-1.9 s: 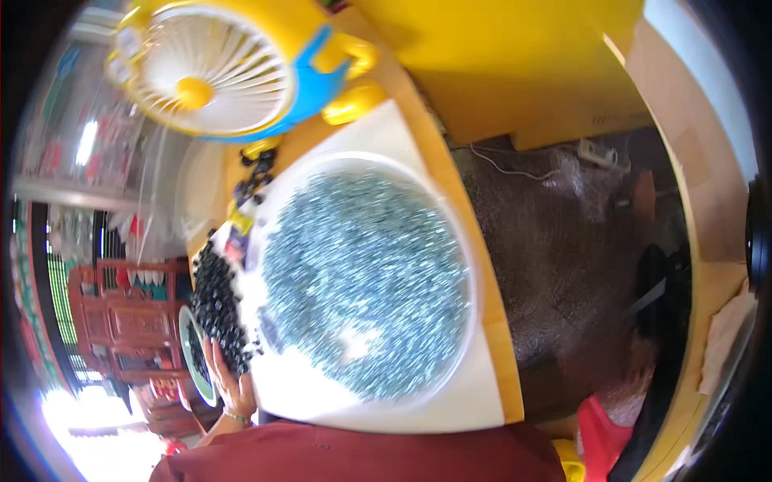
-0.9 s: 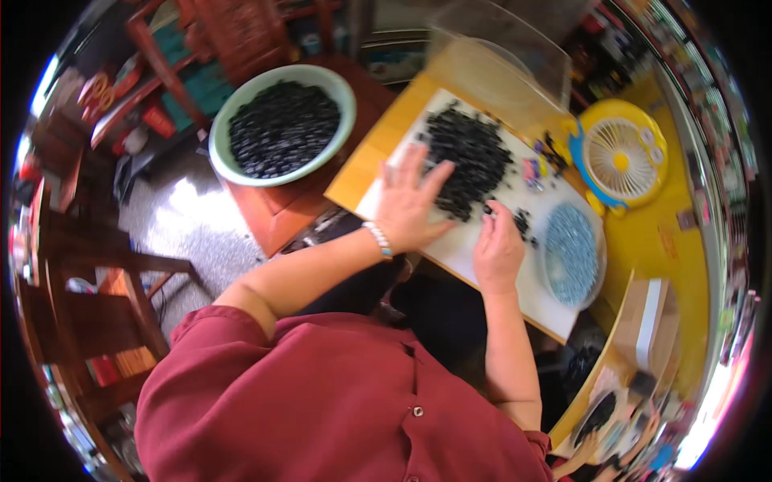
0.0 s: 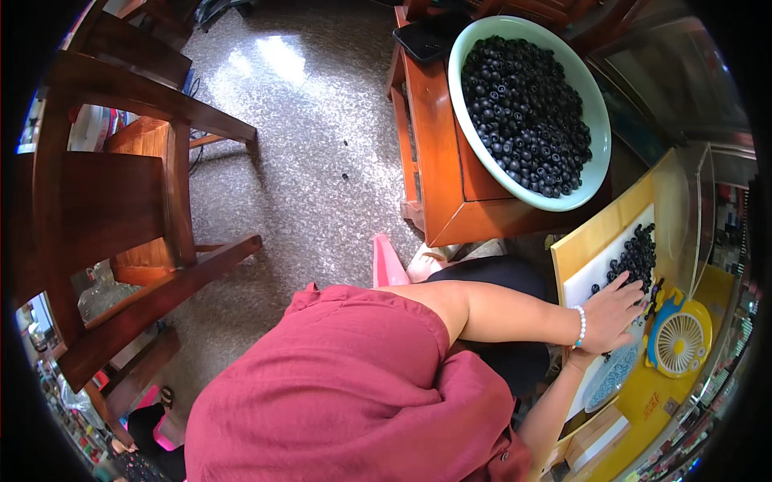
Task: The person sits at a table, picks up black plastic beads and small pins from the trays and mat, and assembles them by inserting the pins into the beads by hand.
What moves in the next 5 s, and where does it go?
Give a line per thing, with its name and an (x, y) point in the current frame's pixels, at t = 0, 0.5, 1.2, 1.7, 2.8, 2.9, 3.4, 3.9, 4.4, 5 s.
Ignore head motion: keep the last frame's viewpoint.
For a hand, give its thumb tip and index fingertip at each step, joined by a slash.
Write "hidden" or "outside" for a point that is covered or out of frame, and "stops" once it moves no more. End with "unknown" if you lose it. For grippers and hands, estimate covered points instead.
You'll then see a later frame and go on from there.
large black bead: (345, 176) (345, 176) hidden hidden hidden hidden hidden hidden (556, 348) (575, 323)
small black plug pin: (345, 142) (345, 142) (345, 142) (345, 140) hidden hidden hidden hidden (598, 355) (598, 355)
left hand: (632, 337)/(645, 305) (628, 313)/(646, 315) (355, 178)/(344, 167) (349, 145)/(346, 138) (317, 183)/(319, 179) (318, 169)/(321, 158) (535, 361)/(541, 352) (546, 348)/(549, 339) (562, 354)/(567, 348) (587, 329)/(590, 325)
right hand: (616, 314)/(632, 304) (597, 302)/(612, 290) (611, 311)/(627, 301) (611, 310)/(628, 300) (613, 311)/(623, 300) (623, 329)/(631, 322) (533, 383)/(543, 380) (593, 346)/(598, 345) (595, 356)/(602, 354) (609, 322)/(610, 322)

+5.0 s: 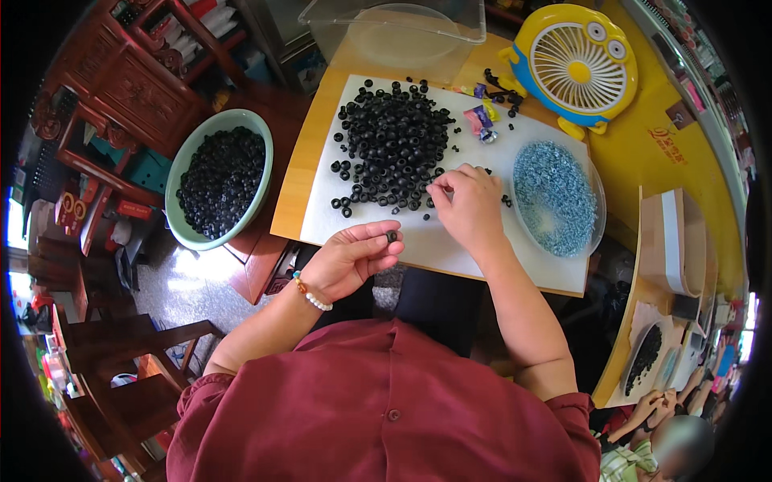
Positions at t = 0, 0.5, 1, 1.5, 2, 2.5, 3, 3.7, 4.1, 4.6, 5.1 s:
large black bead: (391, 236) (402, 236) (405, 248) (405, 267) (408, 292) (402, 268) (404, 264) (409, 280) (408, 309) hidden hidden
small black plug pin: (464, 223) (464, 223) (464, 223) (464, 223) (464, 223) (464, 223) (427, 264) (413, 281) hidden hidden hidden
small bluish metal spring: hidden hidden (420, 246) (412, 266) hidden hidden hidden hidden hidden hidden hidden
left hand: (384, 234)/(397, 222) (394, 235)/(407, 226) (397, 251)/(412, 232) (390, 267)/(411, 251) (399, 288)/(420, 279) (392, 266)/(410, 257) (391, 257)/(412, 254) (395, 267)/(415, 273) (401, 302)/(412, 300) (377, 275)/(382, 264) (230, 186)/(225, 168)
right hand: (440, 186)/(444, 184) (445, 182)/(446, 183) (431, 247)/(433, 243) (419, 267)/(424, 263) (418, 293)/(427, 285) (483, 227)/(483, 222) (440, 262)/(437, 250) (426, 277)/(424, 271) (420, 309)/(428, 297) (434, 283)/(437, 274) (545, 209)/(548, 205)

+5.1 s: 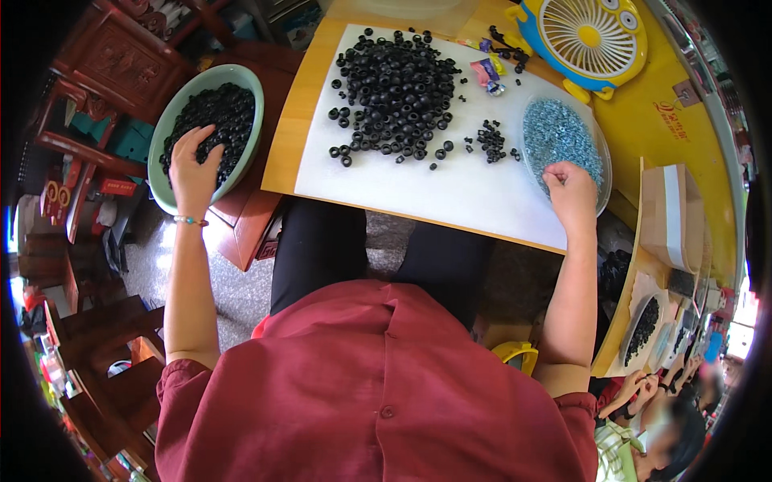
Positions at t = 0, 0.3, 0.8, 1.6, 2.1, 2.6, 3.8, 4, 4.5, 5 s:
large black bead: (334, 152) (334, 152) (318, 157) (417, 227) (422, 231) (417, 229) (407, 227) (410, 232) (409, 242) (354, 178)
left hand: (217, 142)/(212, 124) (328, 155)/(332, 137) (328, 161)/(327, 147) (400, 221)/(423, 208) (410, 232)/(430, 213) (406, 229)/(421, 210) (394, 230)/(412, 210) (399, 234)/(414, 214) (403, 247)/(411, 224) (349, 186)/(354, 163)
right hand: (552, 171)/(555, 167) (556, 178)/(558, 176) (562, 177)/(563, 174) (451, 238)/(452, 226) (440, 238)/(444, 227) (444, 208)/(446, 203) (439, 233)/(440, 223) (435, 235)/(436, 227) (433, 238)/(420, 239) (462, 190)/(458, 168)

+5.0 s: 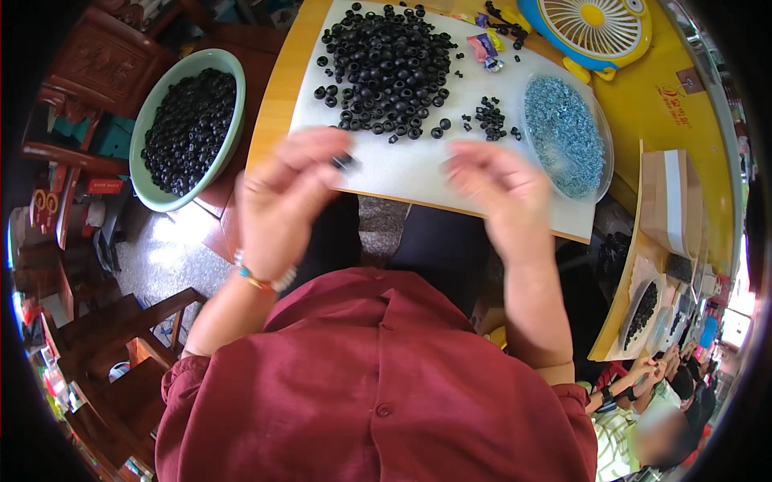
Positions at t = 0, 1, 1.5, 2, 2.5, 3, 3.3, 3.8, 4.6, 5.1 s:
large black bead: (333, 145) (329, 148) (357, 167) (384, 191) (390, 193) (390, 194) (390, 195) (390, 201) (396, 201) (399, 202)
left hand: (337, 169)/(343, 143) (335, 153)/(329, 140) (348, 168)/(361, 152) (376, 188)/(390, 175) (381, 193)/(396, 177) unknown
right hand: (463, 170)/(458, 146) (582, 156)/(583, 150) (574, 156)/(575, 148) (548, 148)/(551, 140) (553, 146)/(554, 144) (552, 137)/(552, 126) (555, 137)/(556, 131) (564, 141)/(563, 130) (567, 144)/(567, 141) (568, 148)/(568, 136)

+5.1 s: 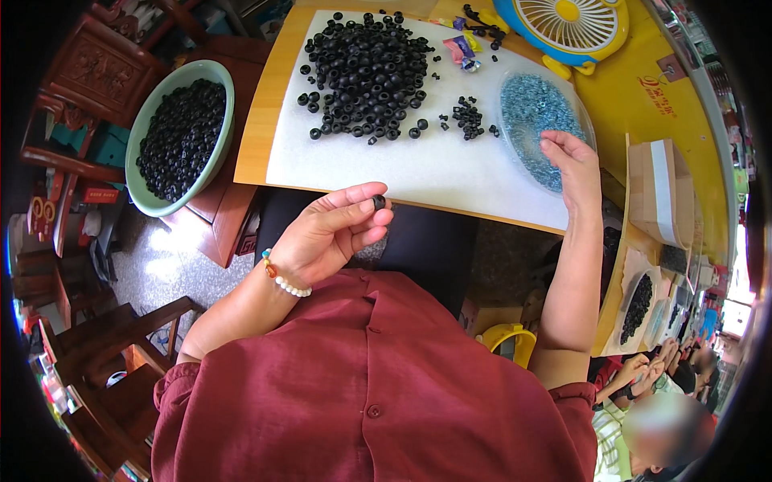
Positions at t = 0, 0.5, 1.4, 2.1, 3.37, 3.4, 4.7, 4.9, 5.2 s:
large black bead: (379, 201) (391, 206) (381, 217) (360, 188) (374, 235) (375, 236) hidden hidden hidden
large black bead: (315, 133) (315, 133) (315, 133) (315, 133) (315, 133) (315, 133) (314, 135) (318, 141) (323, 153)
left hand: (367, 198)/(383, 185) (376, 206)/(394, 184) (371, 212)/(384, 201) (344, 190)/(358, 171) (368, 233)/(376, 216) (369, 231)/(376, 216) (324, 140)/(317, 126) (312, 140)/(311, 129) (320, 154)/(329, 140)
right hand: (547, 143)/(547, 131) (421, 221)/(423, 204) (390, 219)/(402, 210) (395, 174)/(395, 162) (397, 227)/(391, 225) (399, 229)/(392, 229) (546, 143)/(547, 138) stops

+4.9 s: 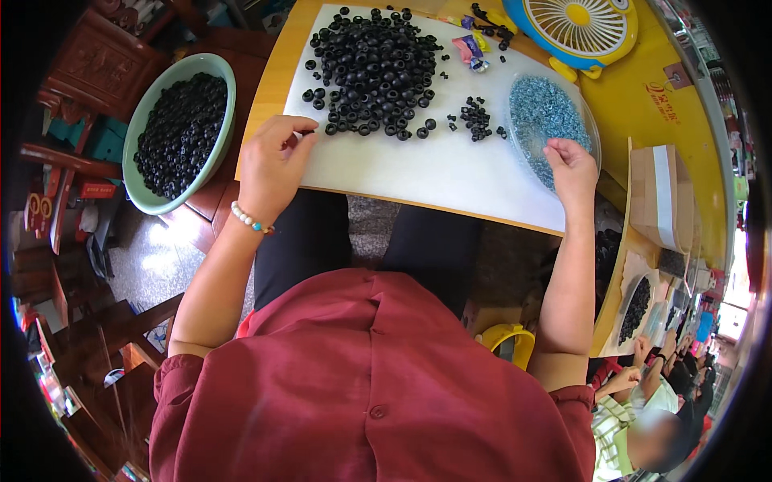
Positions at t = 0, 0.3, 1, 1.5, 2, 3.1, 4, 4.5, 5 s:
large black bead: (323, 139) (331, 152) (397, 206) (396, 212) (392, 202) (390, 215) (278, 123) hidden hidden
small bluish metal spring: hidden hidden (465, 191) (407, 209) hidden hidden hidden hidden hidden
left hand: (317, 137)/(316, 126) (326, 153)/(335, 138) (386, 209)/(404, 184) (389, 214)/(400, 196) (382, 204)/(396, 187) (381, 215)/(398, 196) (275, 134)/(275, 113) (247, 114)/(246, 98) (302, 104)/(304, 89)
right hand: (550, 145)/(553, 138) (547, 143)/(549, 139) (476, 187)/(469, 176) (418, 210)/(419, 203) (443, 178)/(436, 168) (421, 212)/(415, 204) (510, 136)/(505, 128) (554, 147)/(556, 143) (561, 147)/(562, 143)

